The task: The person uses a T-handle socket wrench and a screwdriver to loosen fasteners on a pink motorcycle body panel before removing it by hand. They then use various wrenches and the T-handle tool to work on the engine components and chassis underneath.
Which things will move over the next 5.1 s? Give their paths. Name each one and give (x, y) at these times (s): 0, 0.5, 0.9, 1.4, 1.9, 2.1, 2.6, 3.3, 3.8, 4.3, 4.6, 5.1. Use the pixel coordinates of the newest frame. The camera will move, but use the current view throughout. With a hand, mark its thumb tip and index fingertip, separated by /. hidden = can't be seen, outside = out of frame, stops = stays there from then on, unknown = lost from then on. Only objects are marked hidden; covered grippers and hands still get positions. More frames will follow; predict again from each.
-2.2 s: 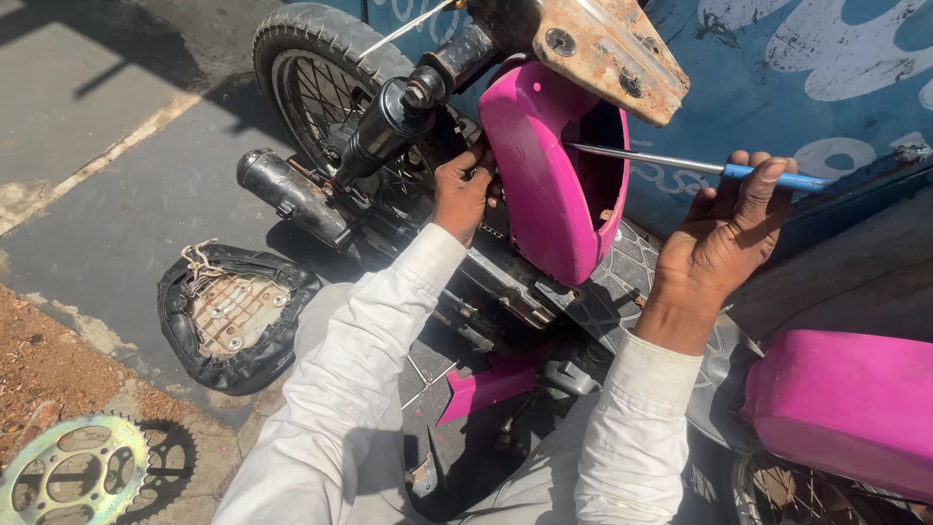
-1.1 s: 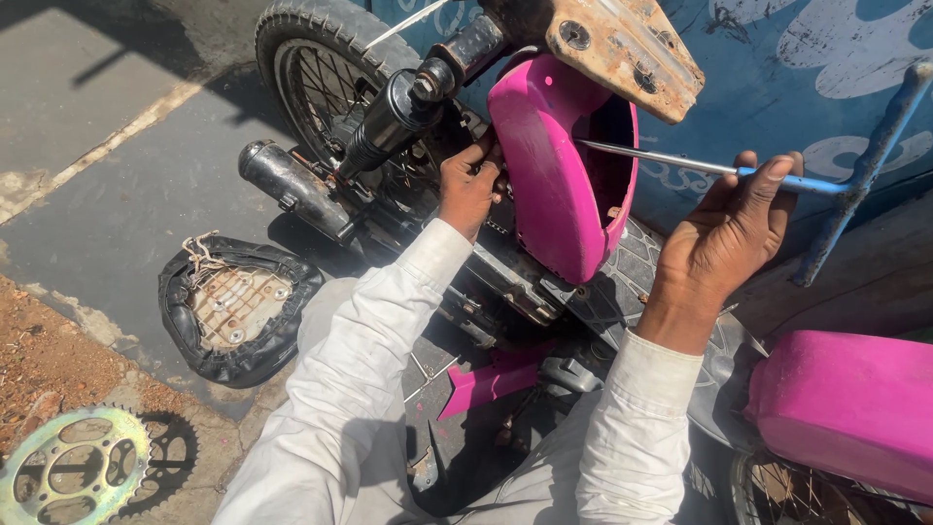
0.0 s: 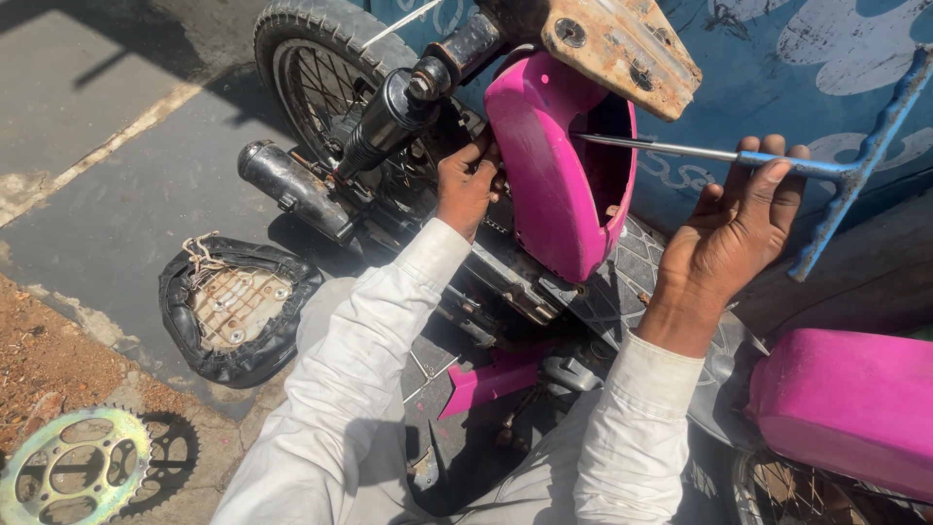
blue T-handle socket wrench: (732, 157) (725, 171) (727, 166) (730, 166) (728, 165) (730, 161) (729, 172) (728, 161) (726, 169) (729, 165) (728, 177) (730, 167)
right hand: (783, 172)/(796, 153) (768, 171)/(776, 162) (770, 174)/(784, 163) (772, 168)/(782, 152) (764, 169)/(778, 160) (763, 167)/(782, 151) (770, 170)/(779, 155) (768, 173)/(783, 151) (768, 172)/(780, 162) (771, 175)/(797, 155) (775, 178)/(795, 168) (776, 181)/(781, 175)

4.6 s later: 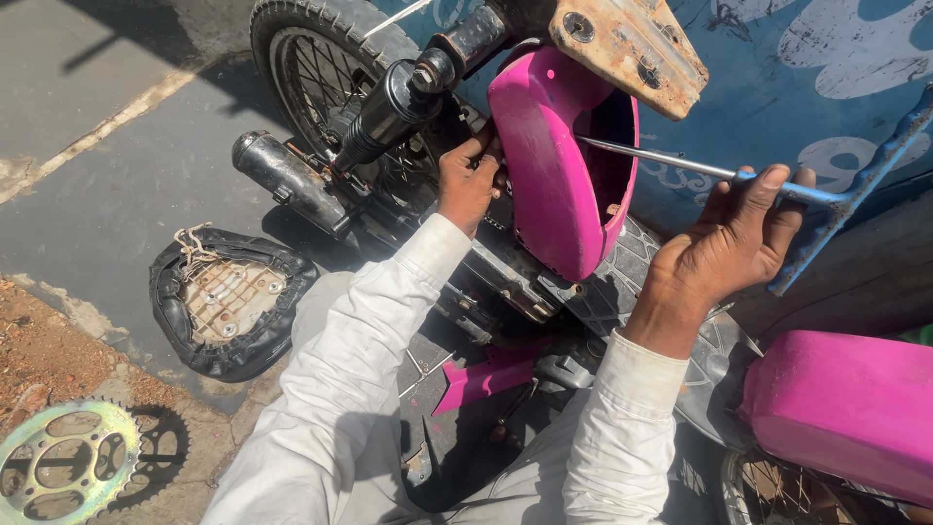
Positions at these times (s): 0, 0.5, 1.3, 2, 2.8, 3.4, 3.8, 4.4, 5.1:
right hand: (780, 178)/(799, 169) (781, 182)/(785, 175) (768, 179)/(782, 174) (778, 179)/(774, 171) (771, 177)/(777, 175) (772, 178)/(781, 172) (771, 178)/(775, 166) (769, 177)/(776, 171) (769, 179)/(785, 165)

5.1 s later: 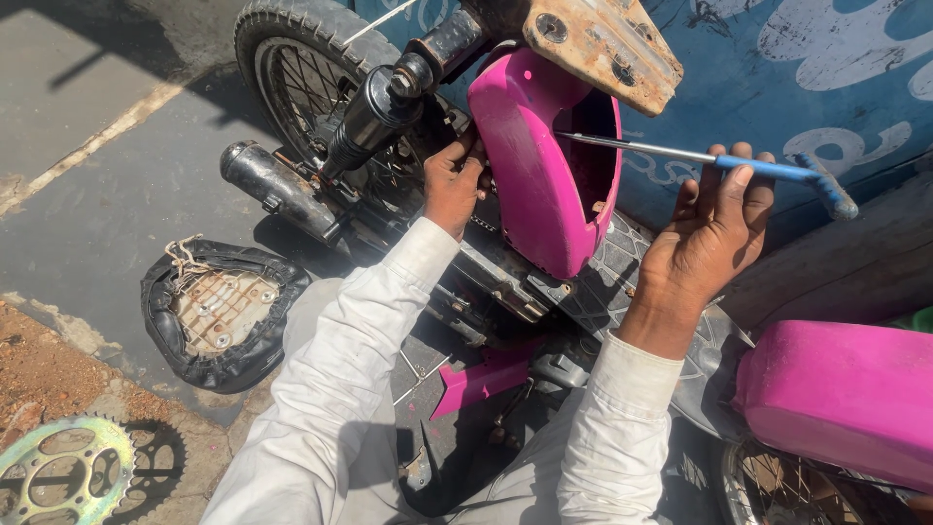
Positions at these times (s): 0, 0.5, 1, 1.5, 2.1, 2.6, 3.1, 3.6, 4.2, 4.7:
blue T-handle socket wrench: (711, 159) (710, 167) (708, 168) (708, 173) (708, 169) (708, 176) (707, 180) (708, 172) (709, 177) (741, 202)
left hand: (482, 154)/(490, 133) (483, 152)/(490, 128) (484, 150)/(492, 129) (481, 156)/(493, 141) (481, 155)/(493, 142) (483, 161)/(495, 148) (486, 155)/(489, 123) (485, 146)/(490, 123) (481, 151)/(482, 114) (482, 146)/(483, 114)
right hand: (749, 174)/(765, 159) (747, 175)/(757, 160) (744, 177)/(754, 160) (749, 178)/(752, 164) (744, 180)/(759, 158) (745, 180)/(751, 171) (741, 180)/(753, 169) (743, 176)/(756, 154) (740, 171)/(752, 147) (806, 211)/(790, 195)

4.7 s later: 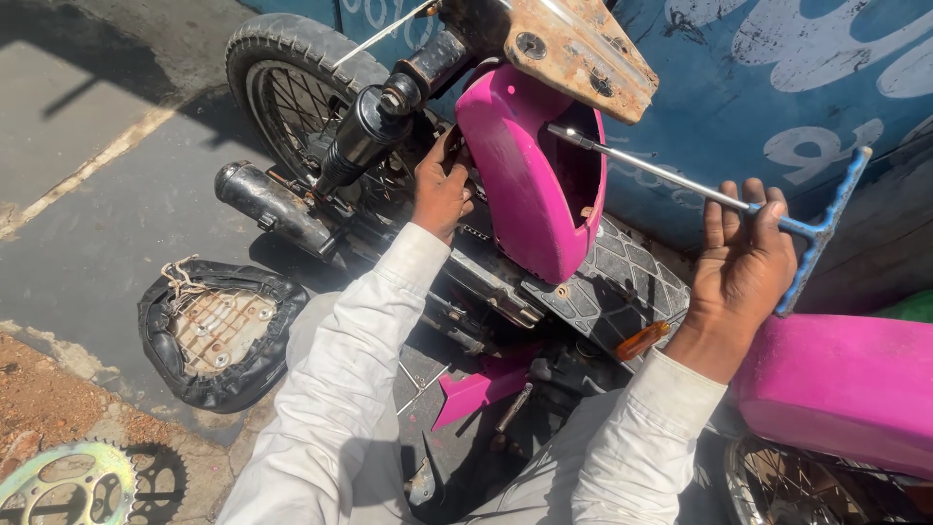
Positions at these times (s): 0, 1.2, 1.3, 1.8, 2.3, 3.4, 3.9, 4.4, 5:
blue T-handle socket wrench: (722, 200) (756, 269) (756, 269) (732, 283) (679, 299) (656, 311) (683, 313) stops
right hand: (784, 206)/(769, 192) (766, 246)/(794, 233) (769, 245)/(794, 235) (786, 292)/(782, 286) (712, 312)/(699, 302) (714, 273)/(707, 273) (556, 103)/(522, 131) (493, 137)/(523, 163) (478, 168)/(521, 148)

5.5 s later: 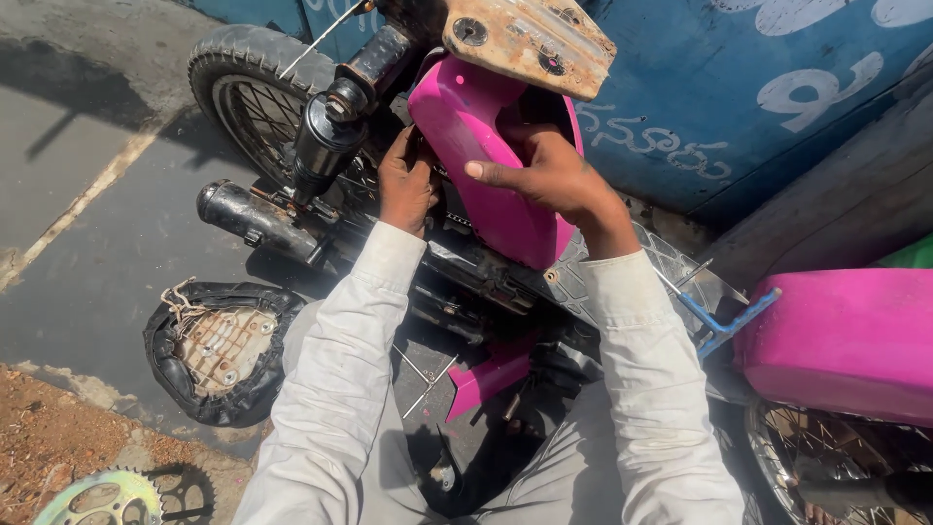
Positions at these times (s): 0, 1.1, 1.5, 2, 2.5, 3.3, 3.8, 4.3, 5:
blue T-handle socket wrench: (676, 292) (730, 273) (643, 325) (621, 333) (634, 320) (650, 314) (605, 335) (579, 342) (606, 346)
small steel open-end spanner: hidden (480, 352) hidden hidden hidden (518, 354) (506, 348) stops
left hand: (435, 142)/(435, 127) (477, 317)/(472, 286) (579, 391)/(581, 315) (646, 430)/(661, 390) (651, 420)/(668, 386) (500, 306)/(526, 317) (493, 302)/(515, 313) (502, 306)/(522, 316) (496, 300)/(518, 312)
right hand: (472, 172)/(489, 147) (750, 305)/(748, 284) (665, 325)/(654, 304) (614, 308)/(597, 290) (621, 278)/(621, 251) (821, 293)/(758, 261) (770, 340)/(697, 315) (671, 351)/(625, 325) (722, 382)/(653, 347)

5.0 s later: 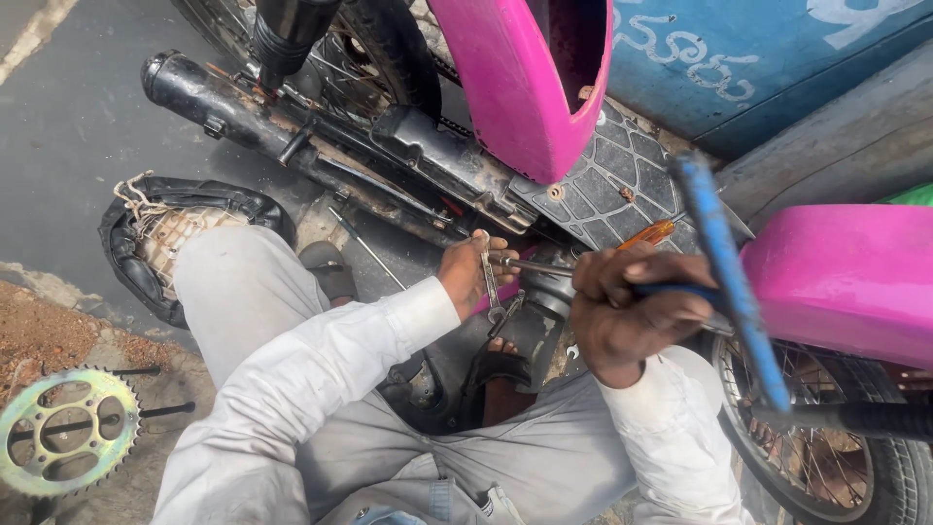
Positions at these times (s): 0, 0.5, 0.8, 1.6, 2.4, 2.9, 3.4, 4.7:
blue T-handle socket wrench: (598, 277) (578, 271) (572, 250) (688, 220) (716, 226) (704, 212) (814, 180) (693, 233)
small steel open-end spanner: (488, 281) (489, 287) (483, 281) (483, 274) (461, 266) (448, 245) (451, 229) hidden
left hand: (478, 230)/(501, 244) (481, 241)/(501, 259) (478, 230)/(496, 246) (495, 233)/(512, 236) (488, 205)/(494, 214) (465, 187)/(470, 194) (469, 158)/(472, 167) (396, 10)/(425, 6)
right hand: (725, 329)/(648, 286) (637, 275)/(594, 252) (644, 262)/(600, 237) (873, 214)/(794, 182) (723, 160)/(739, 162) (709, 194)/(732, 194) (749, 131)/(778, 136) (440, 88)/(460, 40)

